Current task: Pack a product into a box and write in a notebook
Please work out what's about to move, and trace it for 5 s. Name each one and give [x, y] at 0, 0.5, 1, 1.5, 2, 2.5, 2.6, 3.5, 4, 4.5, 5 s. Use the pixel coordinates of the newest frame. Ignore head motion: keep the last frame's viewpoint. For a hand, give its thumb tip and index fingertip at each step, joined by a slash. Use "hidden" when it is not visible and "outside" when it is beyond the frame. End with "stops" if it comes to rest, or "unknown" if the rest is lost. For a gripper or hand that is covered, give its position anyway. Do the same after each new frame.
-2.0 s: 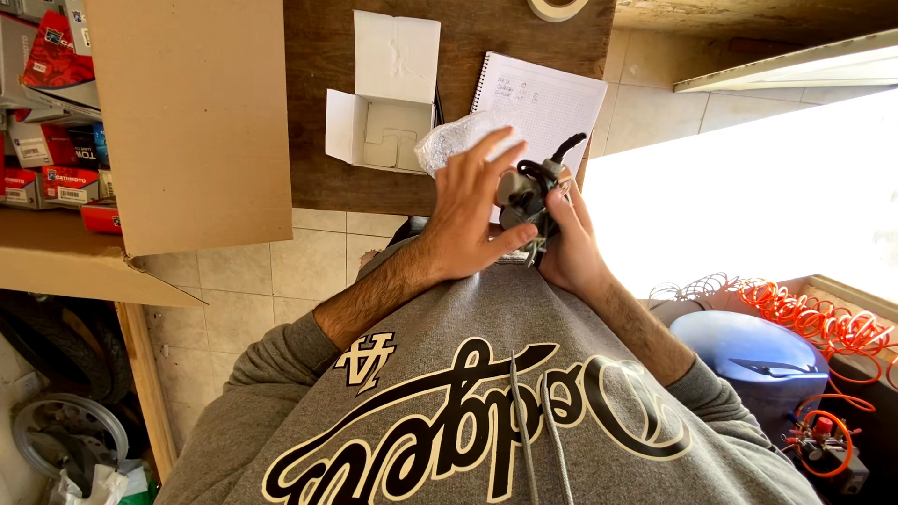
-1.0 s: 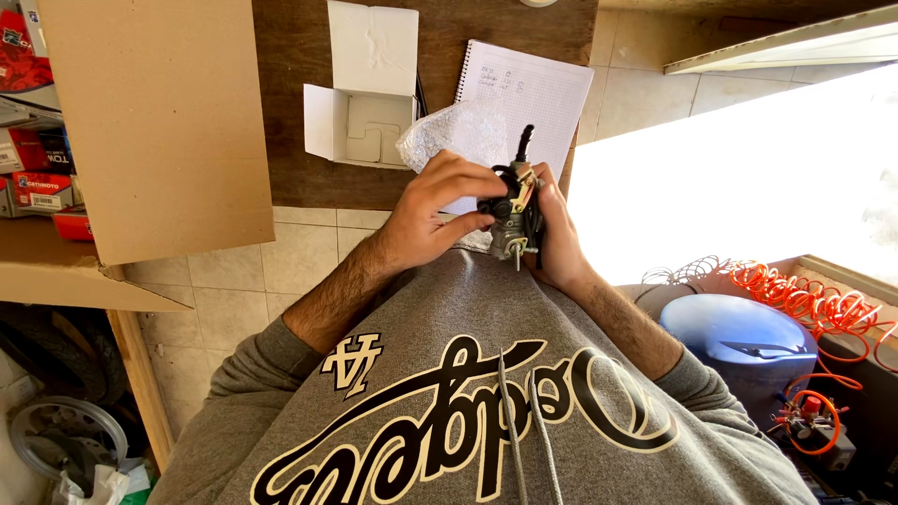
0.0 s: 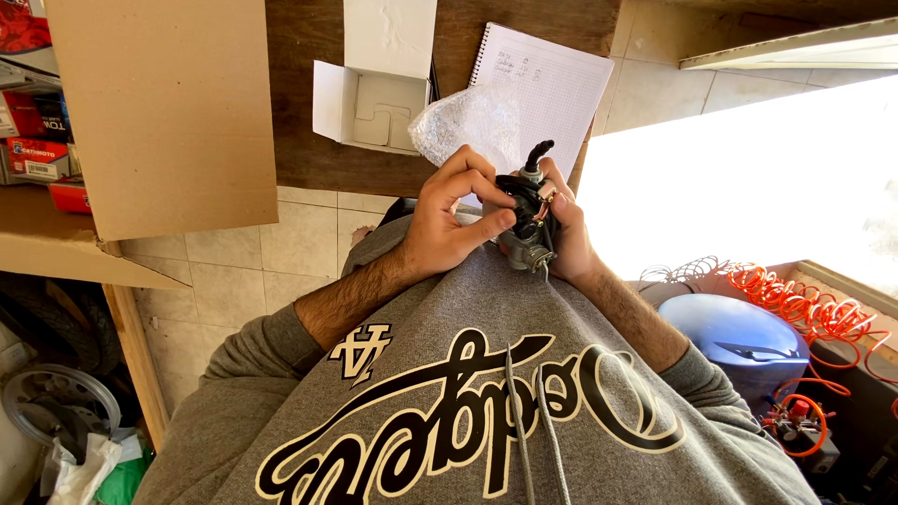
metal carburetor with black hoses: [526, 215] [523, 213] [536, 196] [561, 196] [555, 198] [547, 198] [543, 201] [512, 213] [517, 221] [509, 219] [509, 216]
left hand: [515, 217]/[512, 199] [510, 219]/[508, 198] [520, 224]/[513, 157] [588, 227]/[559, 150] [581, 210]/[549, 126] [565, 231]/[536, 129] [557, 235]/[530, 131] [514, 256]/[499, 184] [516, 255]/[506, 193] [512, 253]/[498, 191] [512, 252]/[495, 192]
right hand: [558, 194]/[533, 187] [553, 195]/[530, 189] [583, 159]/[501, 174] [577, 163]/[507, 150] [583, 177]/[529, 162] [550, 178]/[507, 164] [549, 179]/[508, 165] [549, 219]/[514, 176] [551, 192]/[523, 185] [547, 213]/[512, 179] [542, 195]/[512, 182]

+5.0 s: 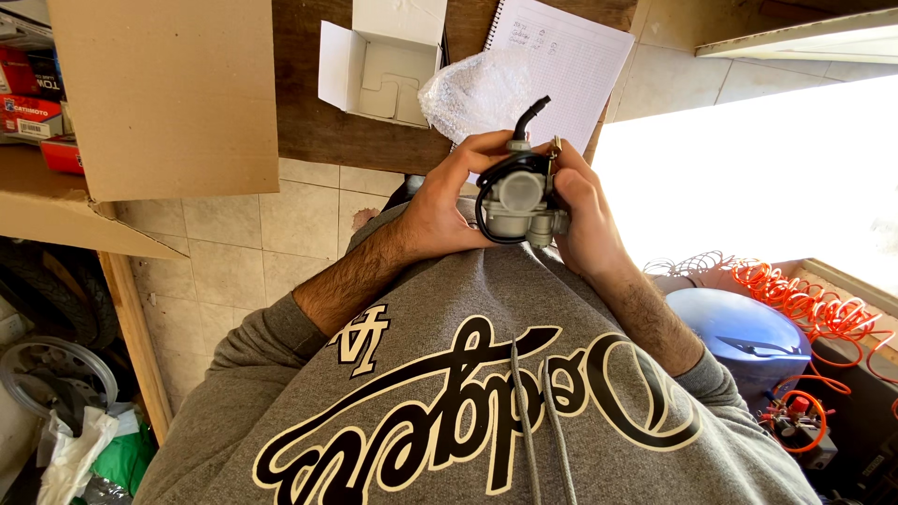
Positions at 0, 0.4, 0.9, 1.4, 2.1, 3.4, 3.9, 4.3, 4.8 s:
metal carburetor with black hoses: [521, 194] [528, 171] [478, 142] [493, 168] [509, 174] [528, 112] [546, 166] [523, 171] [578, 210]
clear bubble wrap bag: [474, 93] [474, 93] [474, 93] [474, 93] [474, 93] [474, 93] [439, 87] [447, 99] [581, 77]
left hand: [522, 230]/[507, 167] [523, 233]/[518, 110] [463, 130]/[487, 120] [467, 127]/[531, 130] [495, 159]/[521, 123] [443, 121]/[417, 90] [373, 44]/[361, 31] [465, 117]/[431, 104] [546, 125]/[539, 126]
right hand: [556, 172]/[524, 159] [578, 146]/[535, 130] [551, 178]/[554, 133] [533, 179]/[536, 145] [539, 187]/[537, 131] [545, 127]/[524, 91] [569, 157]/[531, 125] [545, 169]/[500, 128] [576, 257]/[556, 172]

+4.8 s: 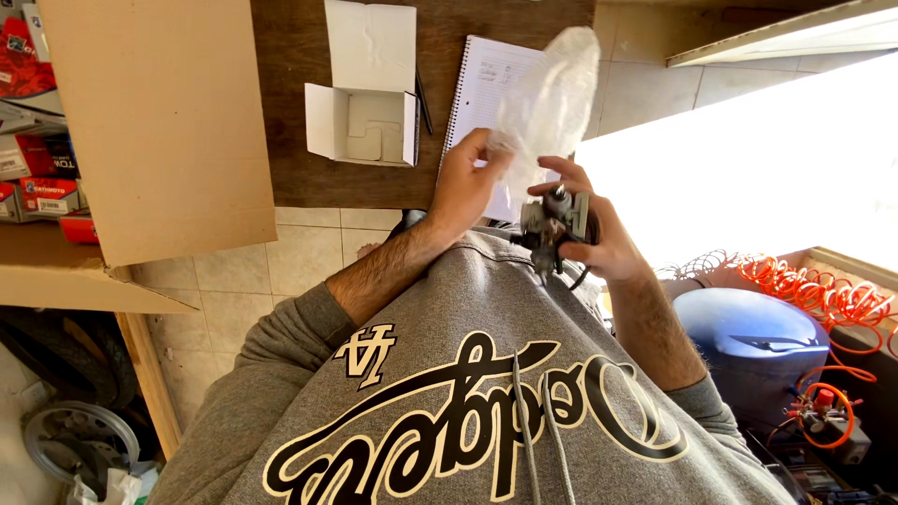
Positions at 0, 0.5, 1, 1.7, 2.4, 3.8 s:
metal carburetor with black hoses: [556, 227] [566, 247] [535, 225] [538, 168] [547, 164] [542, 135]
clear bubble wrap bag: [544, 107] [548, 129] [518, 105] [536, 112] [516, 114] [546, 113]
left hand: [517, 153]/[512, 153] [515, 145]/[522, 153] [543, 154]/[534, 161] [504, 154]/[493, 158] [532, 179]/[536, 178] [541, 168]/[528, 173]
right hand: [558, 271]/[532, 194] [588, 262]/[544, 211] [530, 226]/[556, 155] [538, 186]/[560, 141] [562, 176]/[558, 160] [542, 141]/[537, 138]

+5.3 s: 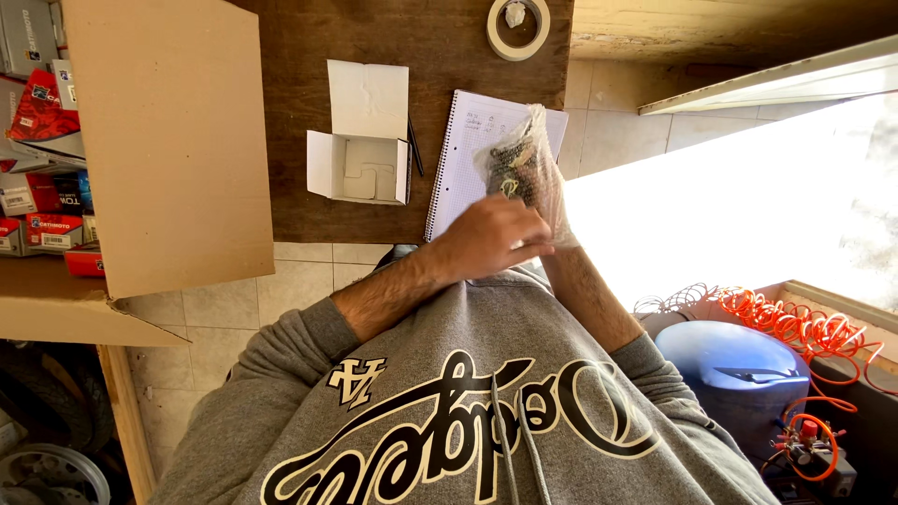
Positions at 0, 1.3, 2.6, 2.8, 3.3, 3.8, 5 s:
metal carburetor with black hoses: [518, 171] [481, 173] [365, 161] [361, 174] [360, 173] [372, 172] [388, 176]
clear bubble wrap bag: [525, 166] [479, 166] [363, 158] [360, 171] [360, 172] [372, 172] [388, 176]
left hand: [547, 235]/[545, 222] [458, 149]/[468, 155] [350, 168]/[329, 138] [358, 181]/[334, 147] [353, 202]/[318, 140] [367, 198]/[365, 169] [386, 195]/[389, 160]
right hand: [529, 167]/[513, 143] [466, 213]/[499, 136] [376, 186]/[392, 158] [393, 193]/[388, 165] [388, 183]/[380, 155] [402, 195]/[391, 176] [407, 183]/[397, 164]

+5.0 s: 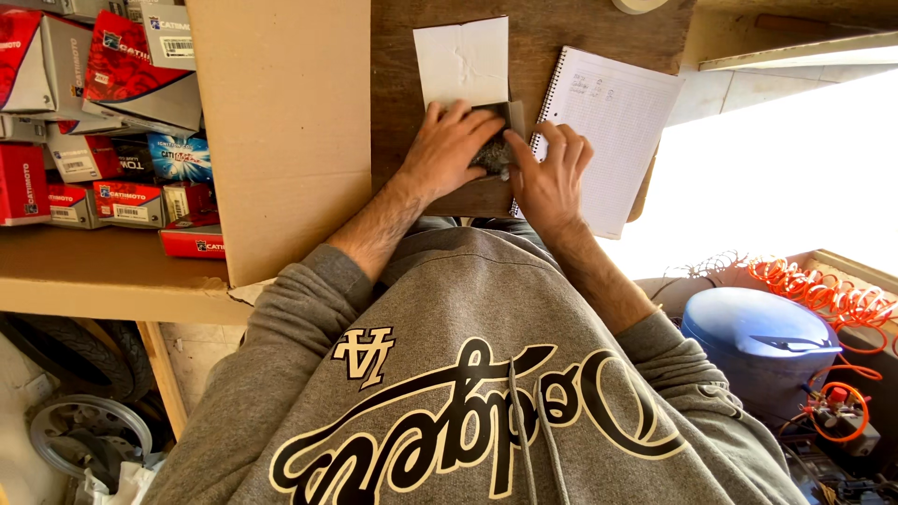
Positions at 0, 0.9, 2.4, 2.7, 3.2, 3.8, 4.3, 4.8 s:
metal carburetor with black hoses: [494, 150] [447, 141] [478, 142] [481, 144] hidden hidden hidden hidden
clear bubble wrap bag: [494, 150] [447, 141] [478, 142] [481, 144] hidden hidden hidden hidden
black TOWO carburetor box with white interior: [474, 140] [467, 139] [478, 143] [482, 145] [478, 144] [478, 150] [489, 143] [582, 192]
left hand: [482, 169]/[494, 132] [430, 162]/[418, 102] [452, 159]/[453, 121] [449, 151]/[428, 68] [446, 190]/[474, 139] [465, 180]/[472, 161] [481, 197]/[477, 112] [528, 267]/[511, 157]
right hand: [514, 159]/[510, 139] [451, 170]/[458, 123] [516, 169]/[504, 153] [503, 196]/[498, 167] [500, 190]/[505, 168] [506, 194]/[503, 189] [518, 204]/[548, 130] [583, 247]/[584, 160]

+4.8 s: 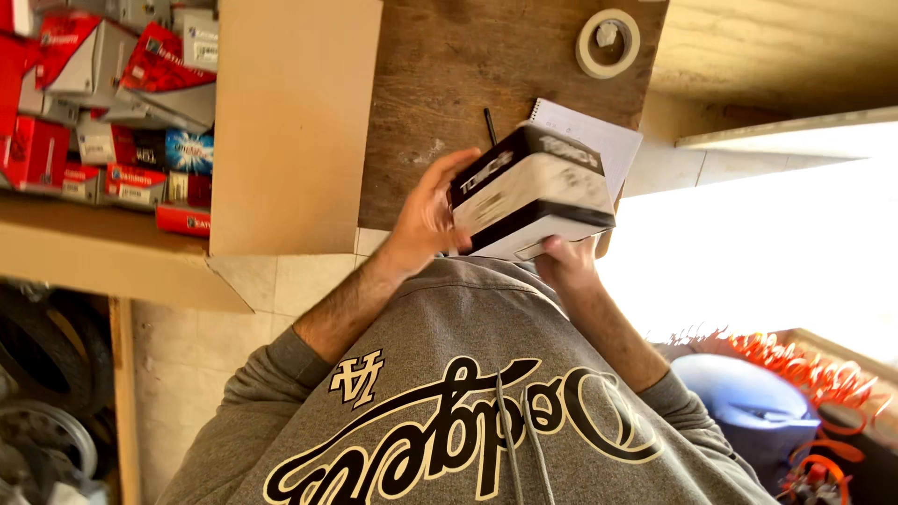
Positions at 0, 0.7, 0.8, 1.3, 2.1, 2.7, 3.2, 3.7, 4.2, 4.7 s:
black TOWO carburetor box with white interior: [530, 192] [389, 371] [349, 394] outside outside outside outside outside outside outside
left hand: [480, 255]/[474, 162] [417, 412]/[336, 339] [385, 448]/[294, 368] outside outside outside outside outside outside outside
right hand: [534, 249]/[539, 174] [468, 374]/[405, 273] [438, 383]/[376, 285] outside/[118, 460] outside outside outside outside outside outside

